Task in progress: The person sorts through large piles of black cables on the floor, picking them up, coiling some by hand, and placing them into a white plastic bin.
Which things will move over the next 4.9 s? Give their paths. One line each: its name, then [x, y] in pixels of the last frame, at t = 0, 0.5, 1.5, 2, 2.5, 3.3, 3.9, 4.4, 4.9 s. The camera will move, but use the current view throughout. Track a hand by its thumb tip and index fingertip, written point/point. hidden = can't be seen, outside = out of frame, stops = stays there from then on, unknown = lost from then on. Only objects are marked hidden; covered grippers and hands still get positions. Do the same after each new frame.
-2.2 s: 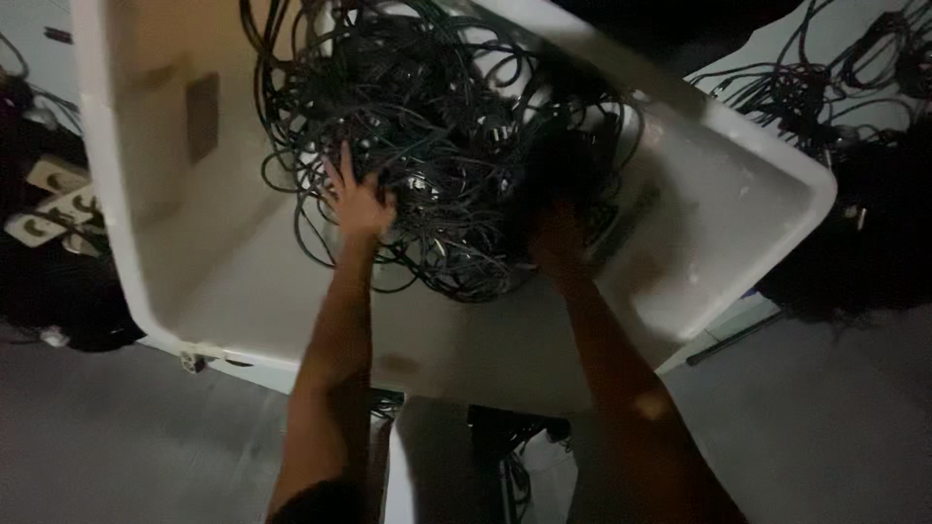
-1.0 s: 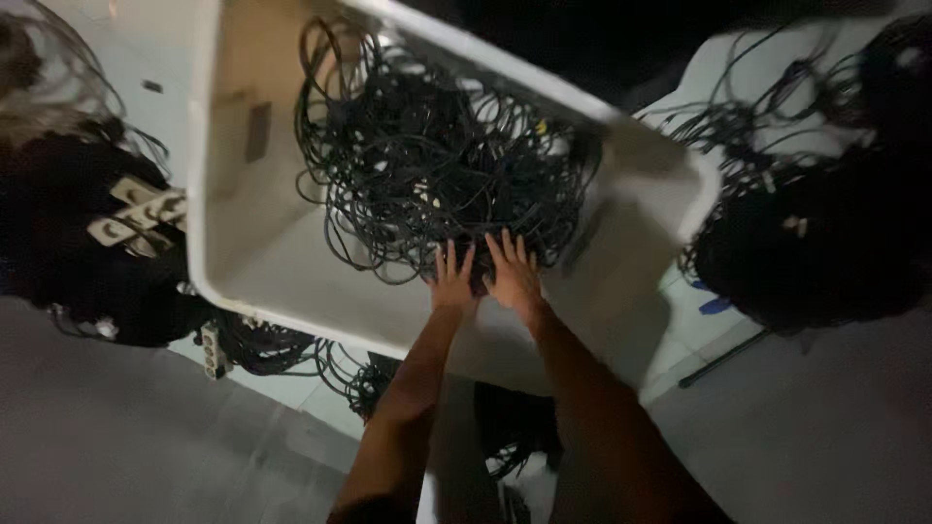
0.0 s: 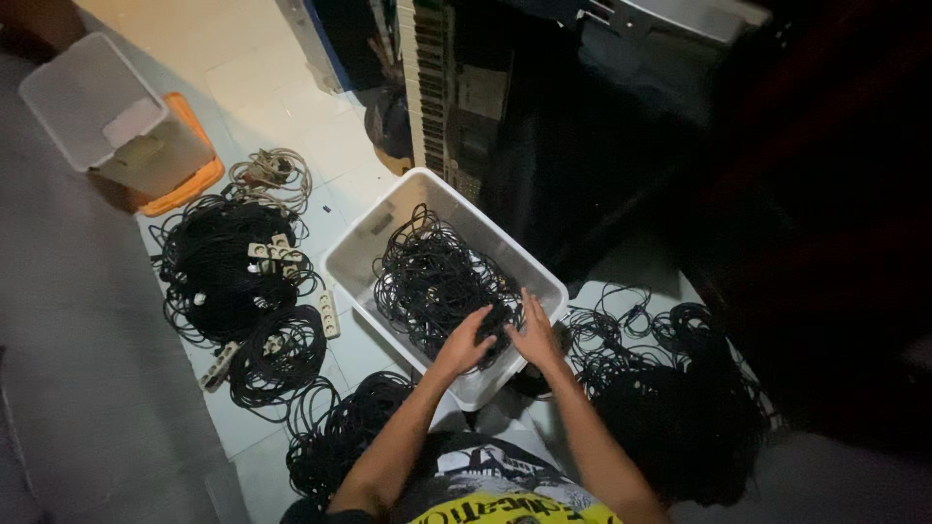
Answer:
left hand: [493, 341]/[488, 306] [508, 330]/[512, 297] [649, 401]/[667, 377] [665, 423]/[680, 402] [657, 399]/[663, 376] [574, 394]/[574, 369] [544, 378]/[542, 364] [526, 380]/[518, 372] [518, 386]/[513, 388]
right hand: [507, 328]/[527, 288] [534, 324]/[558, 292] [660, 413]/[698, 402] [690, 443]/[730, 432] [677, 413]/[713, 396] [590, 391]/[609, 364] [556, 376]/[568, 361] [539, 392]/[548, 387] [532, 389]/[554, 393]

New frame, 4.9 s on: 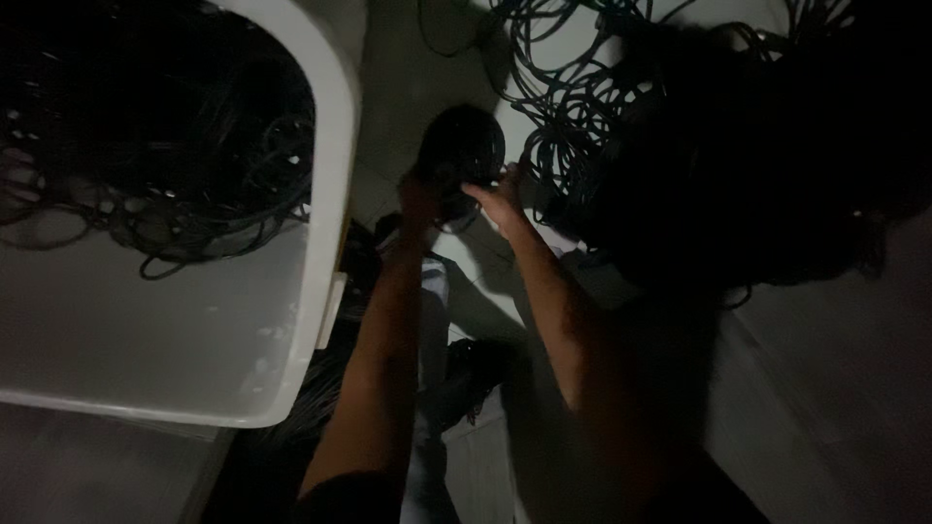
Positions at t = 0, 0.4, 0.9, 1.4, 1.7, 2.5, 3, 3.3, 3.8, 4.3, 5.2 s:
small coil of black cable: [460, 160] [469, 252] outside hidden hidden hidden hidden hidden hidden hidden hidden
left hand: [441, 173]/[434, 177] [446, 259]/[437, 261] outside unknown
right hand: [464, 187]/[513, 163] [467, 272]/[472, 261] outside unknown

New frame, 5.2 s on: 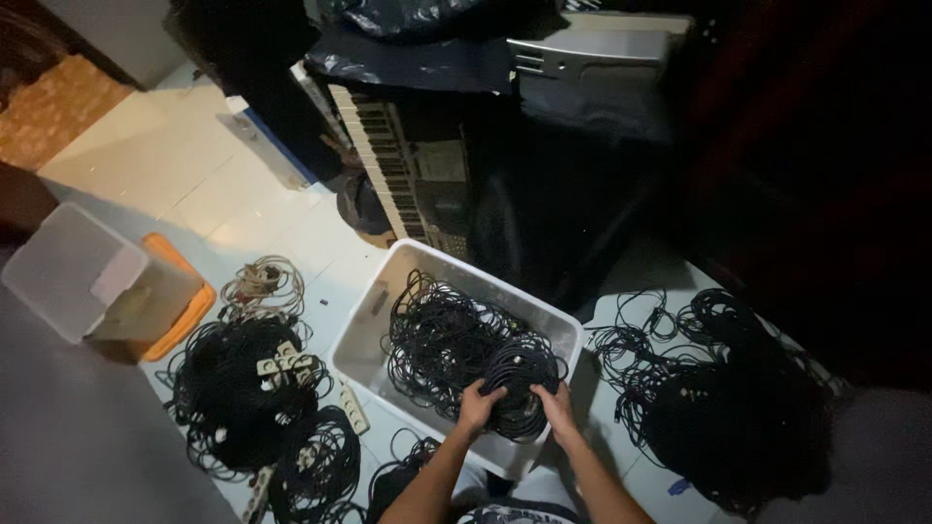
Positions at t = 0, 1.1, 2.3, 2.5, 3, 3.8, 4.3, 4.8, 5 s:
small coil of black cable: [520, 386] [485, 356] [472, 365] [458, 358] [452, 360] hidden hidden hidden hidden
left hand: [507, 387]/[501, 379] [479, 338]/[475, 332] [460, 363]/[464, 337] [450, 358]/[463, 331] [443, 347]/[446, 338] [430, 363]/[435, 352] [447, 374]/[462, 346] [454, 366]/[460, 333] [453, 367]/[461, 335]
right hand: [530, 379]/[543, 371] [497, 350]/[506, 348] [481, 369]/[505, 359] [463, 362]/[477, 339] [465, 365]/[467, 344] [477, 411]/[489, 398] [461, 352]/[480, 332] [457, 360]/[475, 332] [453, 361]/[474, 334]

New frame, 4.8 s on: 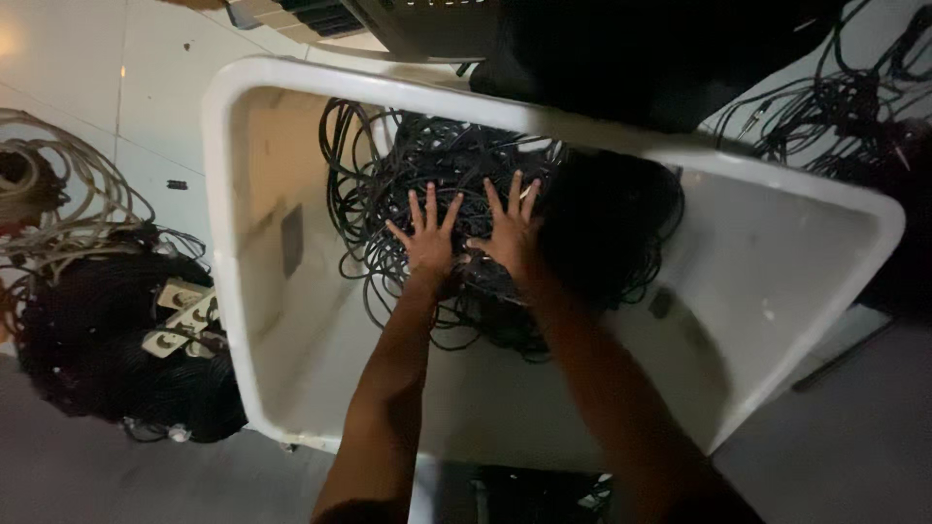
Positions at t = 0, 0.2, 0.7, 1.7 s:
left hand: [469, 260]/[458, 195] [468, 264]/[461, 196] [491, 305]/[471, 257] [461, 318]/[458, 281]
right hand: [470, 246]/[488, 180] [464, 249]/[485, 181] [490, 306]/[522, 250] [508, 332]/[524, 260]

